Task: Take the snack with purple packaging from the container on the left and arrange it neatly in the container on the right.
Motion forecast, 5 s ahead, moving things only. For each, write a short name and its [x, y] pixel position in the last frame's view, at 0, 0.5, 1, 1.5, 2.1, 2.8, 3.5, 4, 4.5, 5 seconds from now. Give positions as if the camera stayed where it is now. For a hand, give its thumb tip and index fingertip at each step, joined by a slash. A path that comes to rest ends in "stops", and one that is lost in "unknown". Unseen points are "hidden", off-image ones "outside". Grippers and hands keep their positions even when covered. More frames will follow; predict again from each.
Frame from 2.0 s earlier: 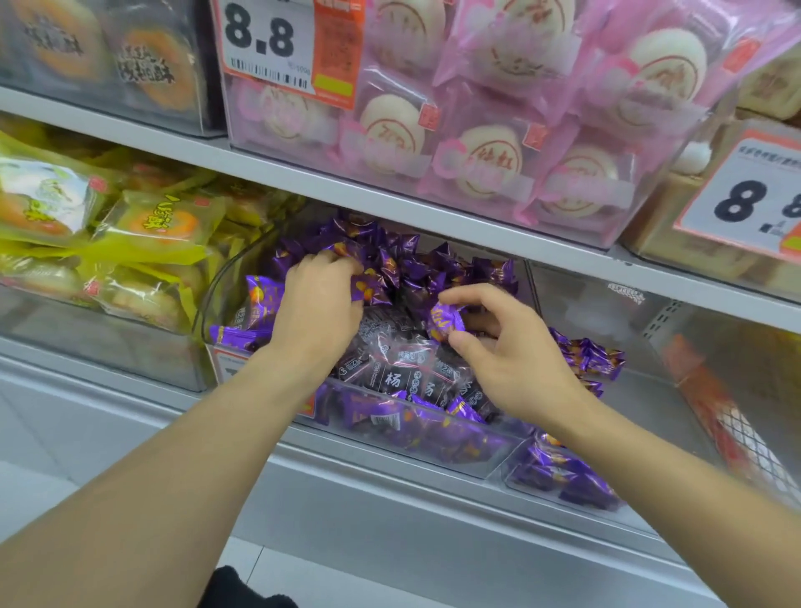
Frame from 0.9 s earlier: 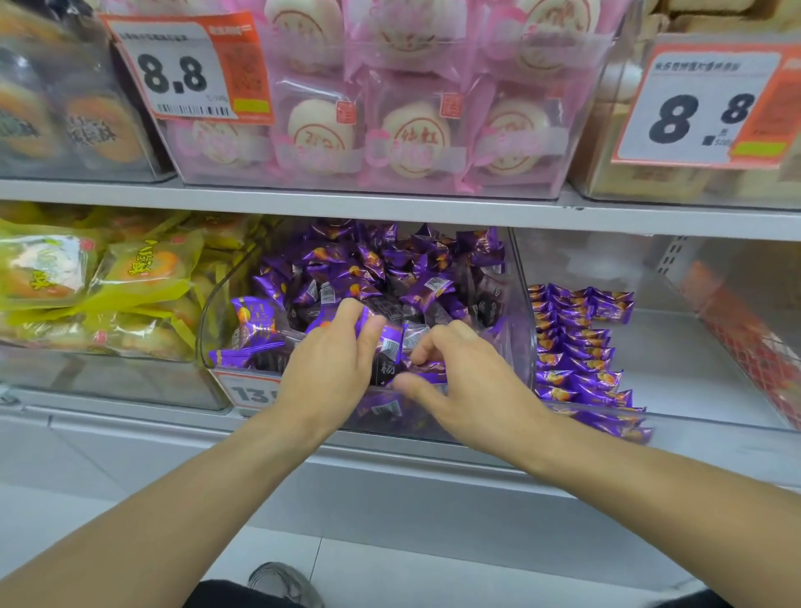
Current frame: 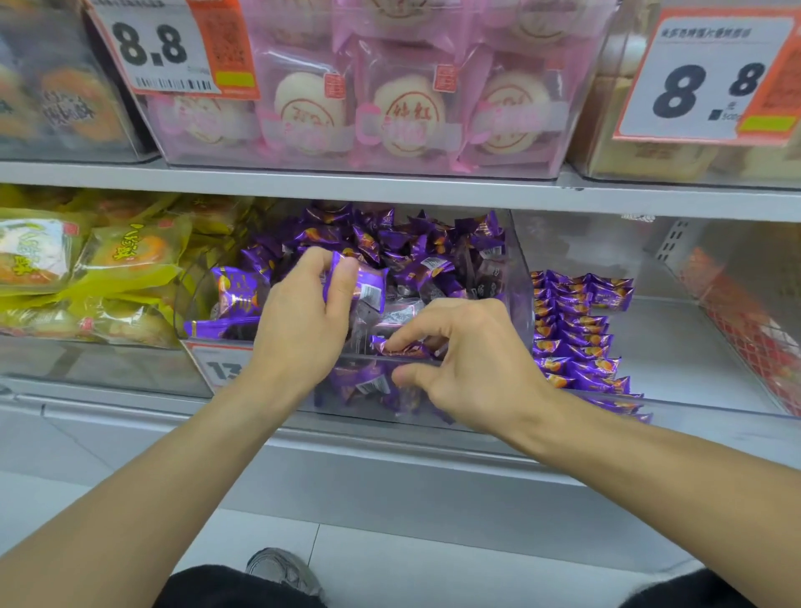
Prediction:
clear plastic bin of mixed snacks: [360, 320] [355, 349] stops
purple snack packet: [359, 285] [385, 360] [444, 317] [481, 322] [544, 316] [549, 322] [593, 353] [606, 348] [651, 320] [625, 298]
purple snack packet: [403, 347] [414, 416] [535, 322] [577, 317] [621, 310] [617, 325] [644, 370] [619, 340] [644, 311] [628, 306]
left hand: [350, 258]/[343, 284] [381, 329]/[362, 355] [431, 278]/[439, 308] [519, 344]/[500, 316] [539, 307]/[580, 322] [531, 311]/[559, 327] [602, 318]/[605, 377] [569, 325]/[602, 346] [590, 324]/[582, 292] [555, 350]/[545, 317]
right hand: [391, 377]/[387, 348] [393, 439]/[399, 415] [513, 333]/[505, 326] [557, 339]/[543, 320] [614, 329]/[591, 268] [638, 332]/[633, 301] [651, 312]/[659, 308] [634, 367]/[608, 320] [657, 351]/[634, 307] [622, 325]/[634, 289]

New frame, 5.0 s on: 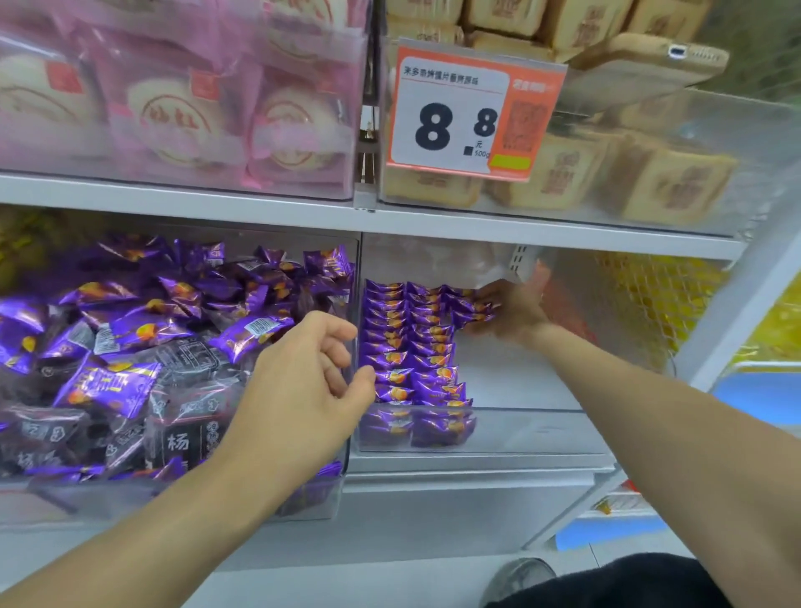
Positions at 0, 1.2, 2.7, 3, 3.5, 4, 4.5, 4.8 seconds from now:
purple snack packet: [328, 263] [328, 263] hidden [312, 276] [302, 310] [376, 331] [391, 318] [388, 333]
purple snack packet: [252, 335] [252, 335] [252, 335] [252, 335] [247, 310] [298, 326] [307, 333] [320, 338]
left hand: [369, 368]/[358, 336] [372, 362]/[359, 330] [210, 357]/[194, 306] [210, 348]/[195, 303] [251, 316]/[248, 294] [264, 282]/[308, 350] [288, 287]/[322, 337] [299, 293]/[339, 340]
right hand: [468, 333]/[479, 299] [459, 332]/[482, 317] [286, 311]/[268, 267] [295, 291]/[291, 279] [311, 308]/[301, 288] [376, 310]/[356, 315] [389, 322]/[379, 301] [392, 309]/[383, 309]

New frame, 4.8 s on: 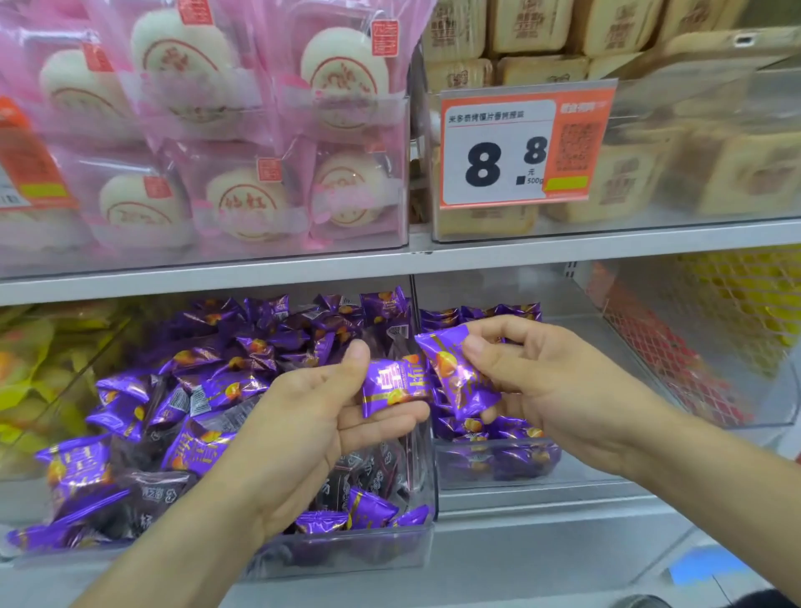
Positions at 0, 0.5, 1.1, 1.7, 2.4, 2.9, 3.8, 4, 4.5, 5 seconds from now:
purple snack packet: [458, 369] [456, 373] [462, 404] [543, 358] [536, 341] stops
purple snack packet: [394, 384] [400, 400] [428, 391] [502, 393] [558, 392] [554, 390] [546, 384] [545, 384] [570, 361] [544, 347]
left hand: [370, 342]/[412, 383] [384, 355]/[408, 394] [421, 377]/[452, 404] [490, 395]/[505, 391] [547, 394]/[555, 387] [545, 388]/[551, 381] [540, 380]/[542, 378] [537, 378]/[538, 371] [563, 374]/[539, 346] [565, 447]/[561, 438]
right hand: [463, 347]/[450, 345] [472, 344]/[454, 349] [450, 346]/[445, 357] [546, 379]/[547, 348] [548, 349]/[545, 342] [535, 337]/[546, 340] [538, 350]/[550, 346] [548, 321]/[558, 315] [586, 385]/[563, 355] [540, 373]/[540, 345]

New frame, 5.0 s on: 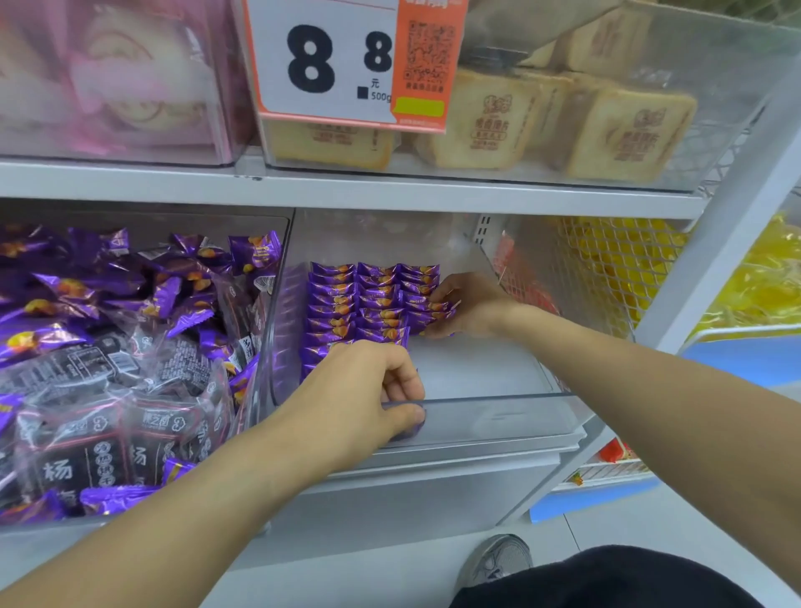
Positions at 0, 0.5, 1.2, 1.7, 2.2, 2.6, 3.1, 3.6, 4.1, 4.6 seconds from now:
purple snack packet: hidden hidden hidden hidden hidden hidden hidden [76, 265] [166, 322] [221, 316]
purple snack packet: hidden hidden hidden hidden hidden hidden [178, 274] [128, 311] [218, 338] [314, 292]
left hand: [422, 412]/[417, 403] [423, 411]/[419, 402] [422, 410]/[417, 402] [424, 408]/[419, 400] [429, 395]/[423, 392] [252, 311]/[259, 314] [129, 331]/[111, 277] [75, 265]/[81, 269] [129, 281]/[165, 310] [179, 282]/[228, 309]
right hand: [426, 336]/[432, 308] [421, 338]/[437, 297] [422, 336]/[438, 298] [429, 335]/[446, 297] [441, 310]/[455, 288] [306, 337]/[309, 332] [153, 287]/[162, 252] [131, 317]/[109, 290] [216, 330]/[238, 320] [316, 298]/[319, 267]

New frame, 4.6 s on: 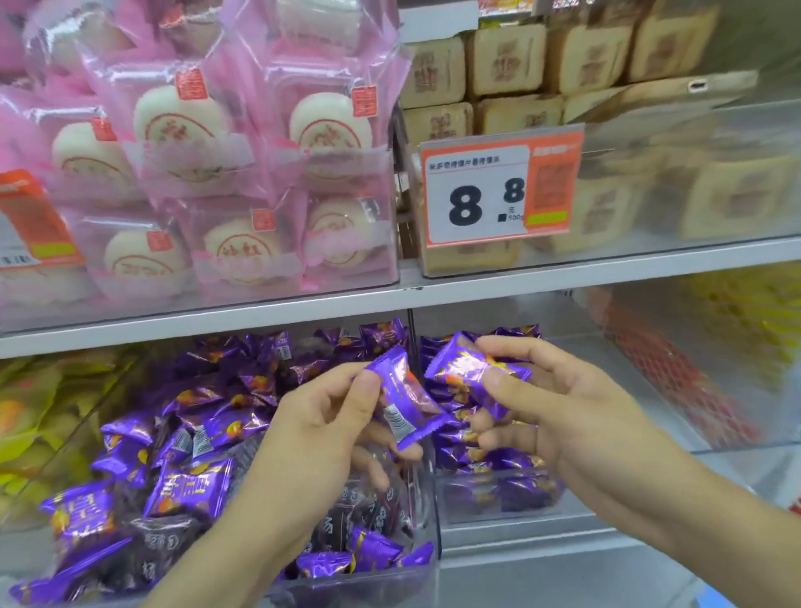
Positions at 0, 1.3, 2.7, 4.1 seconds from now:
purple snack packet: [404, 399] [395, 399] [484, 436] [557, 402]
purple snack packet: [476, 372] [483, 379] [491, 411] [552, 389]
left hand: [377, 376]/[404, 392] [437, 411]/[420, 381] [473, 440]/[488, 404] [437, 417]/[422, 397]
right hand: [486, 378]/[470, 349] [476, 427]/[467, 382] [493, 487]/[474, 396] [557, 419]/[560, 382]

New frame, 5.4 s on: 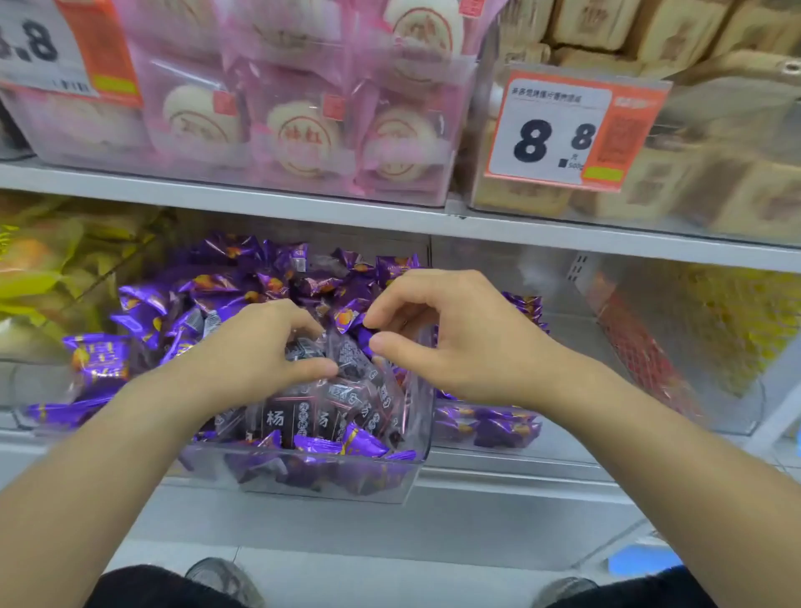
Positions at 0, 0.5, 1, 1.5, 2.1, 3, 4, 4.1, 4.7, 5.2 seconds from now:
purple snack packet: hidden hidden [191, 333] [322, 338] [400, 330] [435, 341] [470, 287] [481, 295] [573, 348] [557, 393]
purple snack packet: [357, 320] [331, 324] [341, 320] [396, 299] [431, 326] [490, 299] [460, 321] [461, 284] [571, 339] [551, 383]
left hand: [340, 371]/[325, 331] [273, 362]/[273, 314] [209, 350]/[213, 310] [347, 344]/[337, 333] [401, 314]/[421, 327] [431, 341]/[442, 335] [453, 301]/[471, 289] [461, 304]/[477, 288] [458, 399]/[431, 370] [457, 397]/[432, 373]
right hand: [378, 339]/[371, 330] [342, 317]/[338, 311] [352, 284]/[348, 320] [387, 323]/[385, 286] [412, 372]/[399, 303] [508, 306]/[504, 277] [470, 346]/[460, 295] [459, 364]/[455, 307] [567, 370]/[565, 334] [558, 404]/[543, 376]

